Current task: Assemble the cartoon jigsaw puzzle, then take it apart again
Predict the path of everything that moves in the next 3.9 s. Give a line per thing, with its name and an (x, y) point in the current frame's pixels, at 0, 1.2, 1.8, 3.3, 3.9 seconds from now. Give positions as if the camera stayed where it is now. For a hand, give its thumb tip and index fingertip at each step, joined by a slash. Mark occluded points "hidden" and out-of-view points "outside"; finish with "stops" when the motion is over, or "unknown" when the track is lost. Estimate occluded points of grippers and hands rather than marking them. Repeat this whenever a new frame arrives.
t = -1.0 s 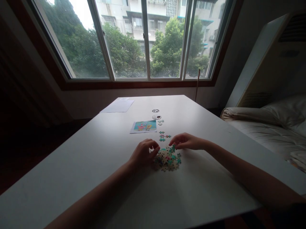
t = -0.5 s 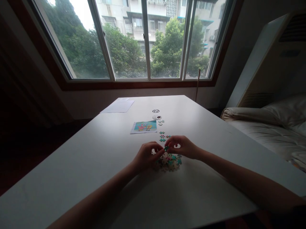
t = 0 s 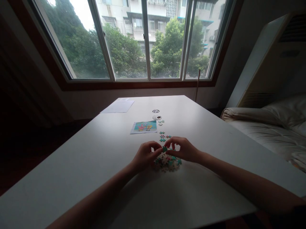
teal jigsaw piece: (164, 149) (170, 130) (161, 128) stops
left hand: (163, 148)/(163, 152) (156, 144)/(156, 148) (155, 144)/(155, 147) stops
right hand: (167, 153)/(166, 148) (171, 133)/(171, 130) (162, 128)/(163, 126) (163, 127)/(162, 127) (167, 133)/(166, 133)

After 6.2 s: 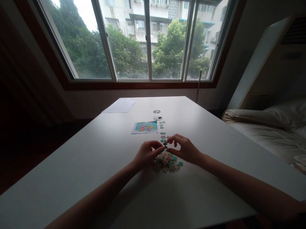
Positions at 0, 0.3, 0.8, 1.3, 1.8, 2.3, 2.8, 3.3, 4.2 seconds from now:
greenish jigsaw piece: (165, 144) (170, 137) (182, 128) (175, 129) (166, 125) stops
left hand: (165, 147)/(164, 151) (164, 147)/(162, 150) (161, 145)/(160, 149) (159, 145)/(159, 149) (158, 144)/(157, 148) (158, 144)/(158, 148) (157, 144)/(157, 147) (158, 145)/(157, 149) (166, 153)/(165, 150)
right hand: (168, 150)/(168, 144) (173, 143)/(173, 137) (184, 132)/(184, 127) (176, 132)/(176, 129) (166, 126)/(167, 124) (165, 126)/(165, 124) (166, 125)/(166, 125) (172, 145)/(171, 144) (170, 149)/(170, 150)

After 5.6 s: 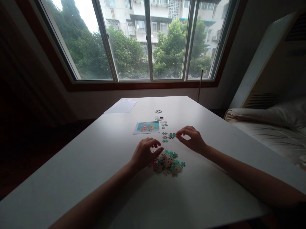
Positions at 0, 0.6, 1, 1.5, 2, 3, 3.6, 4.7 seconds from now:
dark green jigsaw piece: hidden hidden hidden hidden hidden (168, 152) (166, 146) (176, 132)
left hand: (162, 148)/(161, 146) (161, 147)/(158, 150) (160, 147)/(158, 150) (161, 147)/(159, 150) (160, 147)/(158, 150) (166, 153)/(166, 156) (164, 146)/(163, 151) (162, 147)/(162, 152)
right hand: (177, 136)/(177, 136) (181, 132)/(180, 133) (177, 141)/(177, 141) (175, 141)/(174, 141) (175, 150)/(173, 148) (169, 153)/(170, 149) (170, 147)/(170, 146) (180, 134)/(179, 134)

